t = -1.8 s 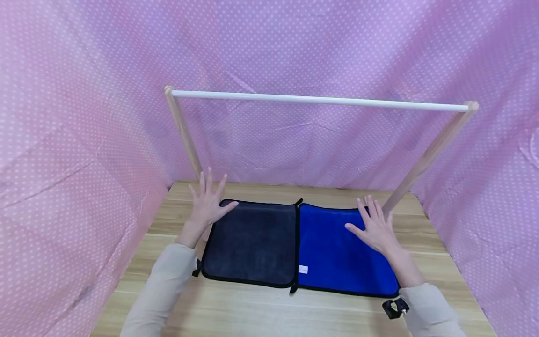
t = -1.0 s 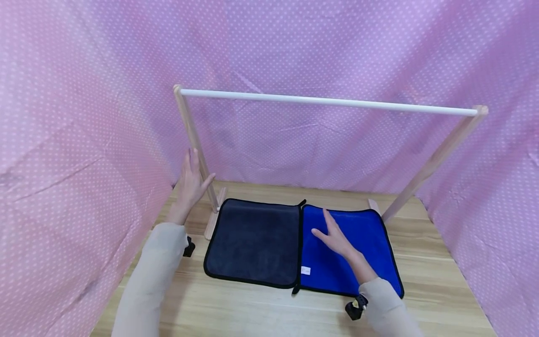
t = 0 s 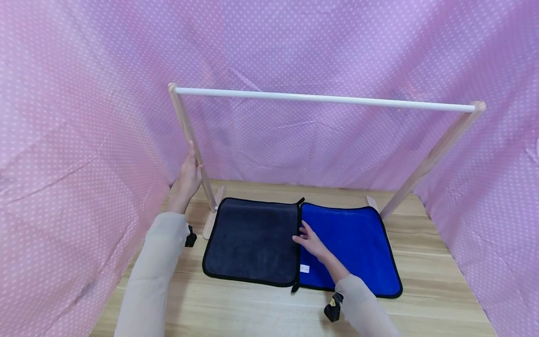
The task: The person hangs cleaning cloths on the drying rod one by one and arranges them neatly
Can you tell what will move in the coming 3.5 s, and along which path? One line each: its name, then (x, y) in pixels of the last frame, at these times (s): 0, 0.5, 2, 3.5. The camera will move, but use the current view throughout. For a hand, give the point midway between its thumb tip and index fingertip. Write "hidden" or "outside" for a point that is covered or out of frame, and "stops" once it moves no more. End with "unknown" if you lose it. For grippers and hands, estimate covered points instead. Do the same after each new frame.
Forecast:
dark gray cleaning cloth: (253, 242) (253, 243) (251, 237) (279, 197)
right hand: (297, 231) (296, 231) (277, 211) (281, 165)

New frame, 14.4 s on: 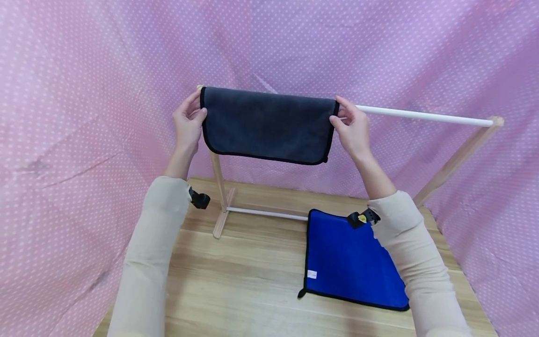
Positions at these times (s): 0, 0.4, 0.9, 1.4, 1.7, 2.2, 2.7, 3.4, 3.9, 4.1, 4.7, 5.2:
left hand: (199, 98) (201, 107) (206, 130) (206, 147) (208, 160) (213, 168) stops
right hand: (334, 105) (335, 111) (330, 137) (325, 159) (322, 176) (325, 191) (334, 208) (354, 225) (371, 237) (379, 241) (392, 251) (397, 254)

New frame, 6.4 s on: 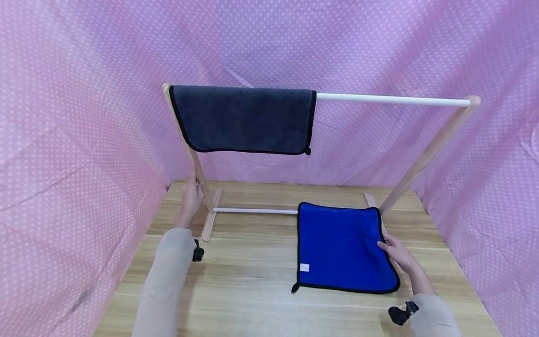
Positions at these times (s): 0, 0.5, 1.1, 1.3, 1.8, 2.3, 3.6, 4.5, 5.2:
blue cleaning cloth: (344, 247) (345, 248) (346, 242) (350, 235) (358, 213) (368, 184) (391, 134) stops
left hand: (193, 173) (193, 173) (192, 172) (193, 173) (192, 173) (192, 173) (192, 171) (194, 174) (264, 194)
right hand: (378, 241) (373, 228) (367, 212) (367, 205) (378, 175) (389, 150) (424, 69) (418, 72) (414, 74)

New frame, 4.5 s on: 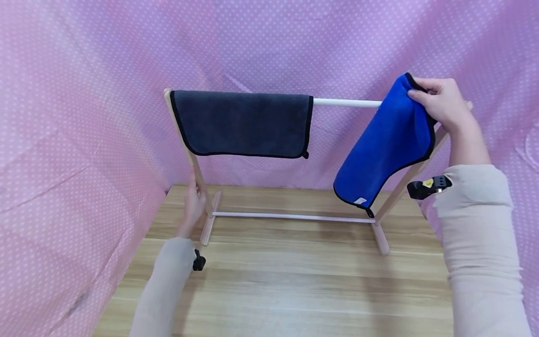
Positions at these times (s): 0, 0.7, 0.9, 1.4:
left hand: (194, 178) (262, 198) (291, 202) (322, 195)

